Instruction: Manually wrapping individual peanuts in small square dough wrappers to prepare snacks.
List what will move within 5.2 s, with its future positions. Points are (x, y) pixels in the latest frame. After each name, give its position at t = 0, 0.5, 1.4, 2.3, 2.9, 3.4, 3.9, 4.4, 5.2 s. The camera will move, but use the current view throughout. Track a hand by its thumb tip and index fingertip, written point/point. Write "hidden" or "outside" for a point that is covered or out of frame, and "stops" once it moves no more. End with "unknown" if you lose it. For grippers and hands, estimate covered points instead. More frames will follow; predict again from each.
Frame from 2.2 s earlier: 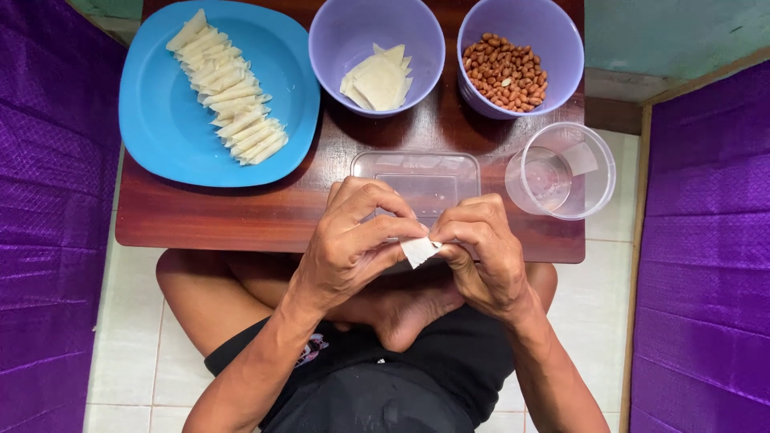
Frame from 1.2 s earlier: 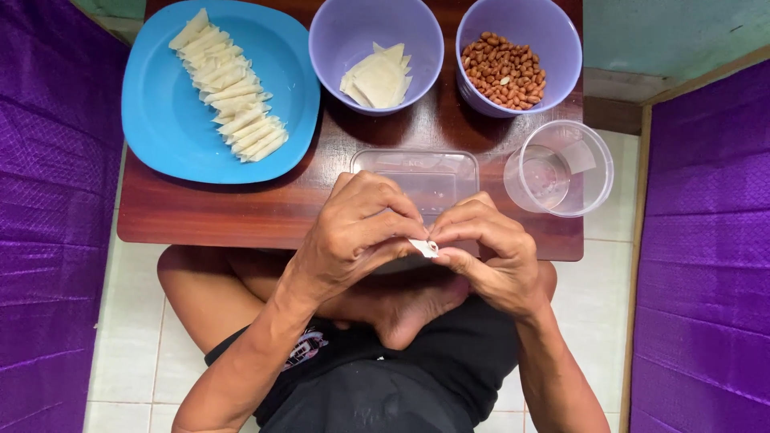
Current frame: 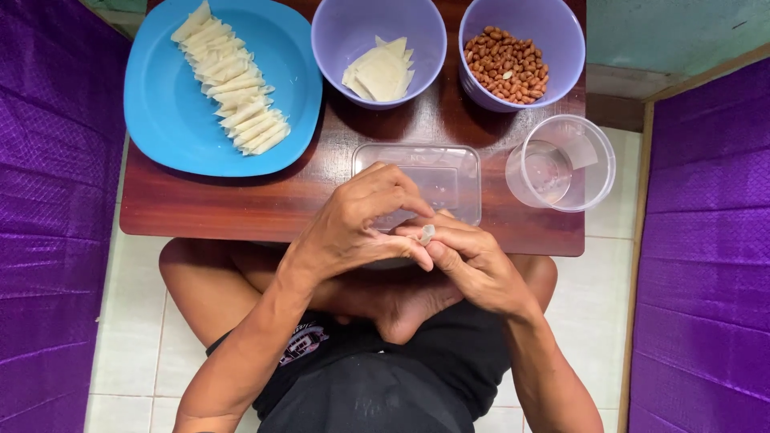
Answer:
small white dough wrapper: (427, 235) (442, 215) (447, 221) (440, 226) (430, 221) (422, 220) (414, 215) (409, 224) (296, 195)
left hand: (436, 255)/(436, 216) (437, 236)/(427, 200) (445, 233)/(442, 226) (442, 230)/(431, 207) (438, 249)/(441, 216) (421, 234)/(425, 219) (421, 233)/(408, 209) (408, 221)/(409, 211) (315, 200)/(312, 185)
right hand: (428, 245)/(398, 239) (443, 225)/(423, 222) (445, 225)/(436, 209) (444, 230)/(426, 214) (435, 227)/(410, 230) (425, 229)/(418, 229) (422, 231)/(407, 222) (419, 230)/(405, 230) (326, 199)/(319, 189)

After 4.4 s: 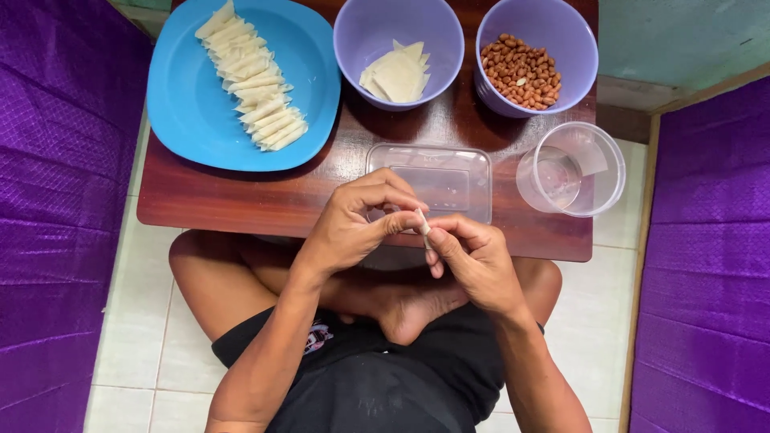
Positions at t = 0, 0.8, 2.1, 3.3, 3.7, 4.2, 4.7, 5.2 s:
small white dough wrapper: (423, 226) (315, 192) (247, 113) hidden hidden hidden hidden hidden
left hand: (423, 222)/(424, 213) (333, 198)/(331, 184) (249, 118)/(248, 113) (427, 178)/(385, 134) (446, 181)/(423, 132) (447, 203)/(450, 163) (448, 205)/(454, 162) (455, 199)/(464, 158)
right hand: (432, 232)/(418, 232) (344, 198)/(337, 187) (298, 115)/(292, 109) (477, 212)/(470, 181) (462, 196)/(462, 179) (459, 211)/(458, 196) (460, 218)/(460, 205) (469, 216)/(467, 204)

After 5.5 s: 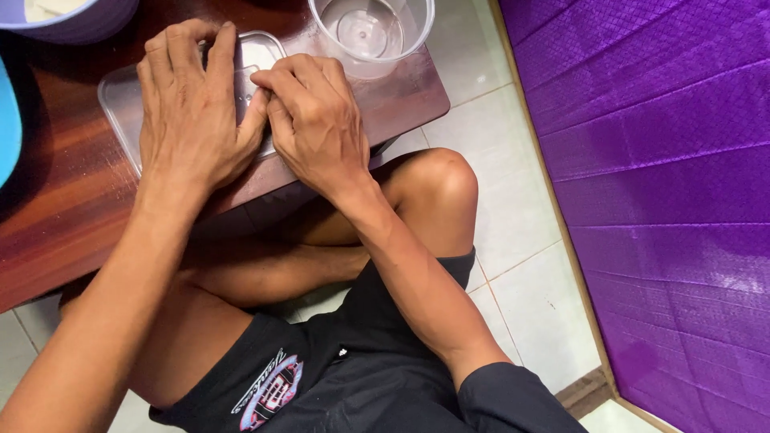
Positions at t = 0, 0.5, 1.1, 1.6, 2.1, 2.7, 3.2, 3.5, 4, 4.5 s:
small white dough wrapper: hidden hidden hidden hidden outside (175, 64) (244, 107) (201, 134) (213, 137) (208, 138)
left hand: (261, 88)/(227, 27) (251, 114)/(215, 37) outside outside outside (65, 69)/outside (186, 116)/(163, 34) (105, 120)/(109, 70) (157, 139)/(152, 115) (138, 138)/(147, 120)
right hand: (274, 97)/(255, 79) (253, 104)/(229, 93) (210, 69)/(171, 62) outside outside (157, 69)/outside (223, 94)/(219, 34) (204, 146)/(163, 117) (191, 125)/(187, 118) (198, 111)/(177, 99)

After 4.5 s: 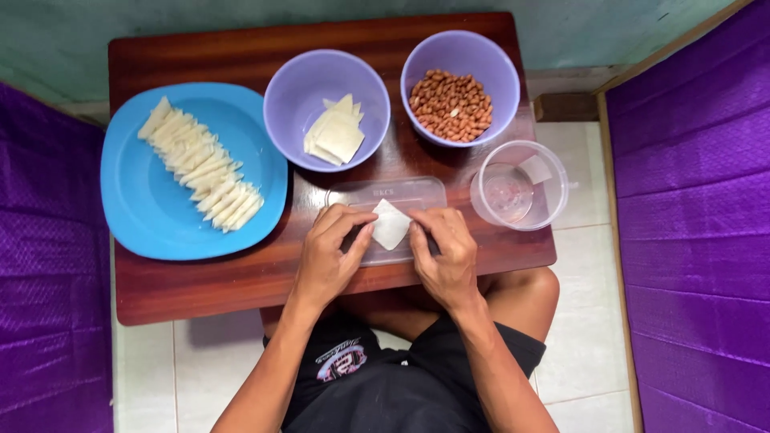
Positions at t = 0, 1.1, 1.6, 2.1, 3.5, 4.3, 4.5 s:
small white dough wrapper: (390, 225) (391, 222) (391, 222) (391, 222) (391, 222) (398, 206) (396, 204)
left hand: (373, 226)/(380, 217) (420, 82)/(440, 73) (420, 78)/(436, 75) (421, 78)/(436, 75) (422, 85)/(431, 81) (393, 232)/(394, 226) (391, 227)/(394, 221)
right hand: (413, 221)/(405, 213) (471, 80)/(465, 72) (498, 73)/(482, 88) (470, 97)/(466, 93) (473, 90)/(482, 95) (403, 230)/(402, 225) (402, 226)/(401, 223)

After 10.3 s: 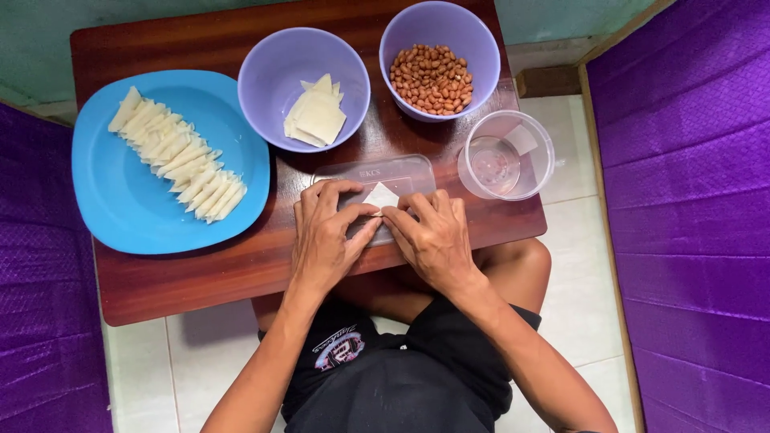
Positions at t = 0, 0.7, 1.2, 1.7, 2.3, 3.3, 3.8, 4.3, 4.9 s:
small white dough wrapper: (381, 198) (378, 201) (375, 203) (373, 211) (378, 215) (378, 216) (379, 227) (376, 229) (366, 224)
left hand: (379, 221)/(375, 215) (377, 221)/(373, 214) (378, 221)/(367, 192) (386, 224)/(378, 217) (392, 226)/(374, 212) (387, 228)/(374, 223) (398, 247)/(369, 223) (398, 250)/(372, 203) (379, 240)/(372, 220)
right hand: (386, 215)/(387, 215) (383, 215)/(383, 215) (385, 209)/(383, 211) (386, 219)/(382, 219) (392, 226)/(374, 221) (394, 223)/(379, 217) (396, 235)/(374, 232) (394, 237)/(368, 229) (375, 227)/(364, 249)

